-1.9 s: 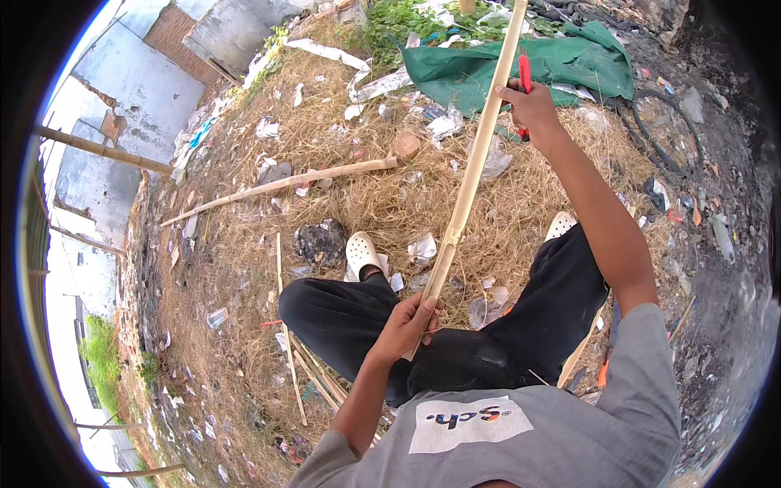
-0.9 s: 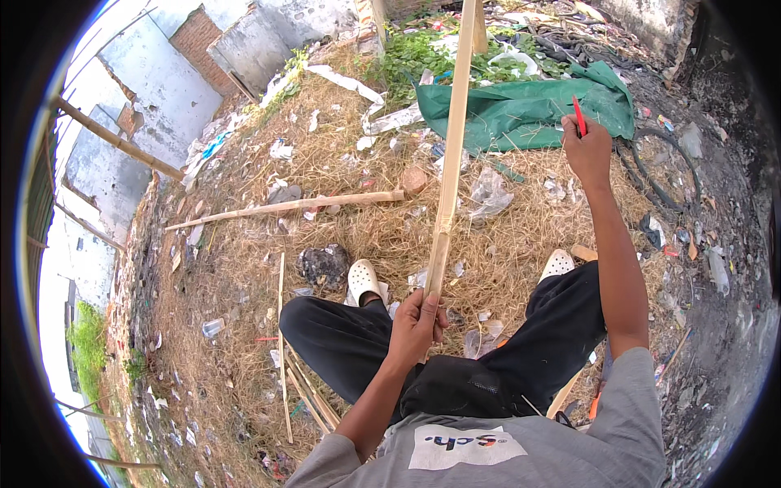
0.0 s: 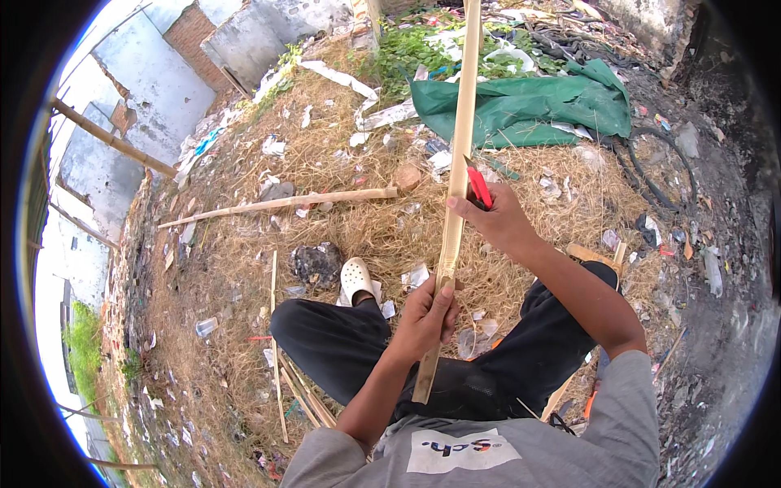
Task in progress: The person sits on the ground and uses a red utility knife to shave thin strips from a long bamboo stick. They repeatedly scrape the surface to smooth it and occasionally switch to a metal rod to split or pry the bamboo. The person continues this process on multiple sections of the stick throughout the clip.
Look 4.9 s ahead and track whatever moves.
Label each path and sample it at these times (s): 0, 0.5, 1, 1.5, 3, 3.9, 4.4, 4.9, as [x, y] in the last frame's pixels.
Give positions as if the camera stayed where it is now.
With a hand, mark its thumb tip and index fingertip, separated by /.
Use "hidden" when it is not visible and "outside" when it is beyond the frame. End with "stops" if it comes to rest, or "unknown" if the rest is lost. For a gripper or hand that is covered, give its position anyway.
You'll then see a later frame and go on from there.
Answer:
long split bamboo strip: [460, 165] [430, 181] [427, 185] [471, 210] [442, 202] [512, 243] [477, 226] [420, 176]
red utility knife: [480, 188] [468, 245] [460, 244] [493, 197] [480, 194] [586, 145] [547, 148] [458, 243]
left hand: [448, 286]/[461, 289] [438, 280]/[443, 281] [437, 292]/[438, 284] [449, 333]/[452, 333] [433, 352]/[426, 351] [431, 404]/[421, 406] [423, 370]/[419, 374] [434, 285]/[436, 290]
right hand: [451, 204]/[464, 217] [448, 266]/[491, 245] [444, 269]/[487, 237] [469, 212]/[509, 204] [459, 209]/[503, 197] [570, 145]/[593, 154] [531, 143]/[545, 171] [440, 268]/[480, 240]

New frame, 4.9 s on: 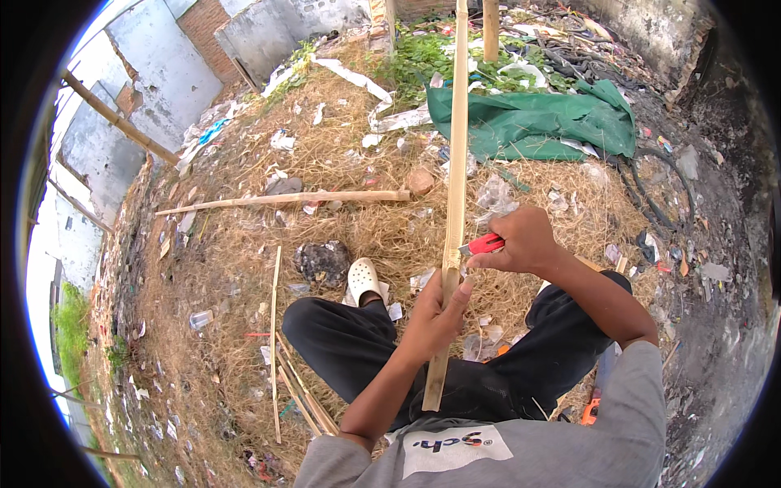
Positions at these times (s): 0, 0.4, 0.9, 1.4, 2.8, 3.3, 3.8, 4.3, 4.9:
long split bamboo strip: [458, 177] [472, 191] [471, 202] [470, 205] [522, 252] [509, 267] [484, 261] [462, 217] [491, 226]
red utility knife: [487, 244] [490, 246] [486, 263] [487, 251] [587, 143] [580, 169] [590, 152] [537, 165] [549, 148]
left hand: [467, 283]/[465, 288] [475, 307]/[469, 305] [456, 294]/[465, 306] [456, 314]/[461, 328] [437, 420]/[440, 422] [400, 422]/[404, 428] [375, 423]/[378, 429] [391, 393]/[391, 398] [393, 413]/[402, 409]
right hand: [470, 267]/[507, 243] [477, 259]/[513, 239] [471, 287]/[511, 256] [473, 264]/[511, 245] [570, 140]/[591, 154] [567, 175]/[590, 172] [580, 165]/[597, 174] [528, 168]/[550, 171] [536, 148]/[557, 157]

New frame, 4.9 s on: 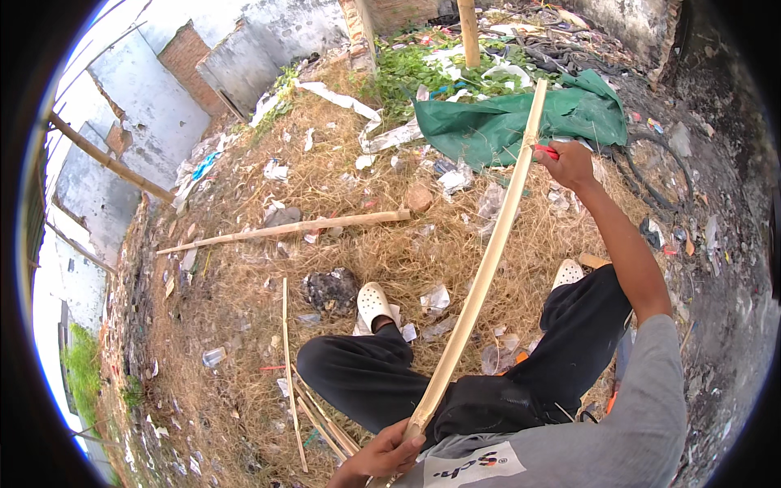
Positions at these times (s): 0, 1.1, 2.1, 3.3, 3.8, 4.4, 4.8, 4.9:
long split bamboo strip: [498, 242] [478, 237] [479, 234] [435, 167] [401, 211] [348, 176] [337, 176] [336, 185]
long dark machete: hidden hidden [572, 426] [599, 415] [685, 301] [488, 240] [449, 249] [445, 203]
left hand: [421, 438]/[429, 432] [410, 412]/[413, 411] [441, 331]/[432, 304] [480, 230]/[478, 224] [383, 178]/[401, 188] [346, 153]/[367, 184] [319, 150]/[344, 178] [305, 157]/[331, 184]
right hand: [533, 155]/[555, 160] [608, 299]/[612, 302] [572, 439]/[577, 441] [578, 444]/[578, 444] [645, 358]/[643, 366] [490, 291]/[494, 299] [456, 285]/[468, 297] [448, 267]/[463, 284]

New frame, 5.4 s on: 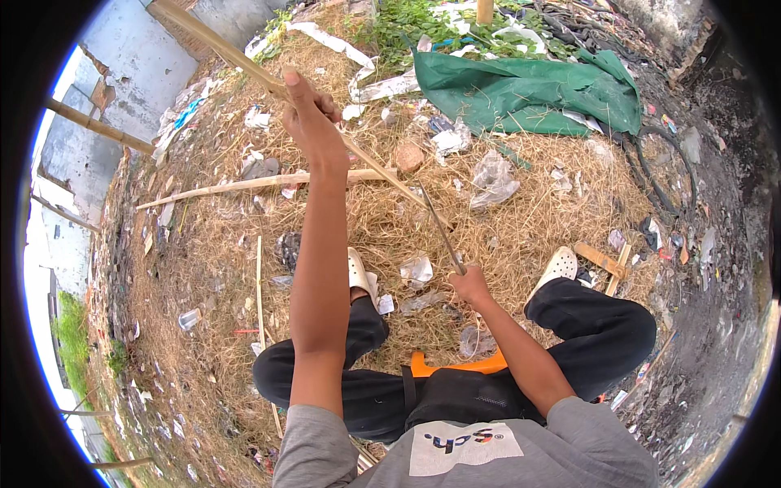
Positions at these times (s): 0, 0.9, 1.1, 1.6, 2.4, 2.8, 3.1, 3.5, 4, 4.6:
long split bamboo strip: [330, 126] [364, 103] [367, 117] [362, 115] [343, 124] [344, 127] [351, 127] [334, 137] [336, 129] [371, 130]
long dark machete: [444, 235] [446, 228] [447, 167] [452, 200] [406, 209] [402, 204] [393, 185] [387, 199] [423, 226] [414, 203]
left hand: [282, 70]/[307, 105] [311, 16]/[343, 65] [307, 27]/[339, 71] [304, 24]/[349, 59] [274, 51]/[321, 83] [273, 54]/[320, 79] [275, 57]/[321, 78] [249, 73]/[301, 87] [250, 65]/[299, 77] [297, 57]/[347, 79]
right hand: [450, 274]/[457, 283] [448, 274]/[455, 282] [447, 253]/[457, 267] [450, 255]/[458, 267] [416, 273]/[423, 285] [409, 266]/[415, 276] [398, 259]/[409, 270] [388, 253]/[398, 263] [417, 250]/[422, 260] [415, 246]/[421, 255]

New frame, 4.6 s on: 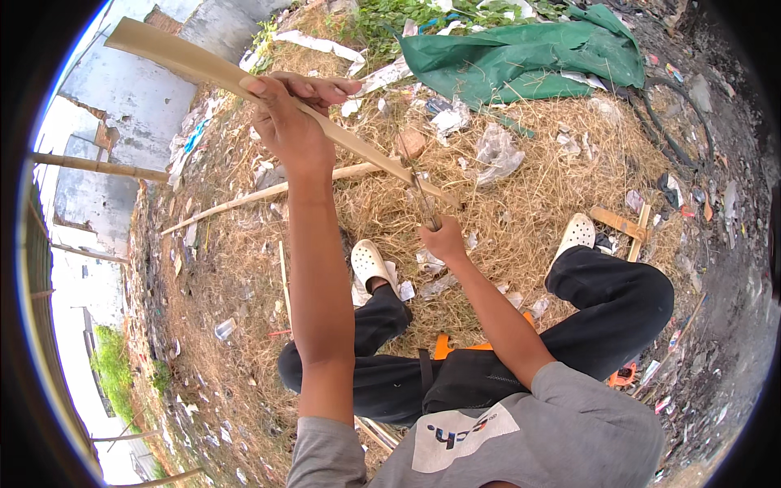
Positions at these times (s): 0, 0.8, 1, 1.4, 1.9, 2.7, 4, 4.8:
long split bamboo strip: [332, 131] [325, 130] [299, 159] [280, 154] [279, 174] [240, 162] [536, 168] [411, 107]
long dark machete: [417, 187] [443, 211] [469, 239] [479, 250] [441, 210] [483, 255] [556, 39] [662, 125]
left hand: [247, 84]/[302, 88] [234, 91]/[287, 94] [213, 125]/[264, 123] [129, 95]/[195, 101] [177, 123]/[235, 136] [109, 152]/[160, 83] [248, 377]/[245, 344] [464, 222]/[463, 185]
right hand: [424, 229]/[431, 237] [442, 248]/[449, 254] [474, 272]/[482, 271] [488, 276]/[491, 281] [446, 275]/[457, 283] [489, 283]/[493, 279] [511, 181]/[522, 191] [572, 254]/[562, 235]

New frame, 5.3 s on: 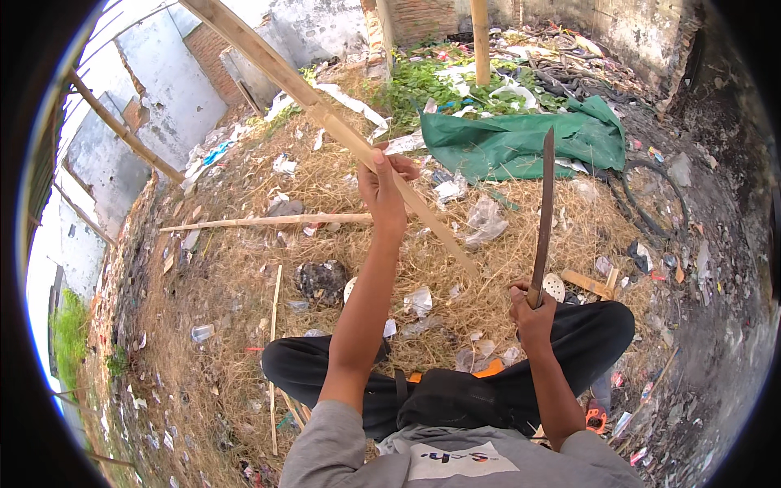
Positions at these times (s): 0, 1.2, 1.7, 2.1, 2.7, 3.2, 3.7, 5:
long split bamboo strip: [364, 151] [396, 173] [373, 186] [371, 190] [378, 184] [373, 187] [387, 173] [376, 158]
long dark machete: [545, 217] [393, 209] [357, 212] [364, 212] [393, 218] [363, 207] [437, 262] [447, 237]
left hand: [372, 155]/[384, 148] [308, 75]/[330, 107] [275, 110]/[286, 145] [261, 115]/[274, 149] [272, 97]/[279, 131] [264, 99]/[271, 135] [291, 76]/[292, 105] [314, 85]/[336, 113]
right hand: [514, 290]/[512, 288] [394, 286]/[415, 306] [377, 295]/[390, 305] [381, 289]/[392, 298] [396, 276]/[410, 282] [382, 276]/[396, 282] [429, 289]/[437, 295] [441, 281]/[444, 292]

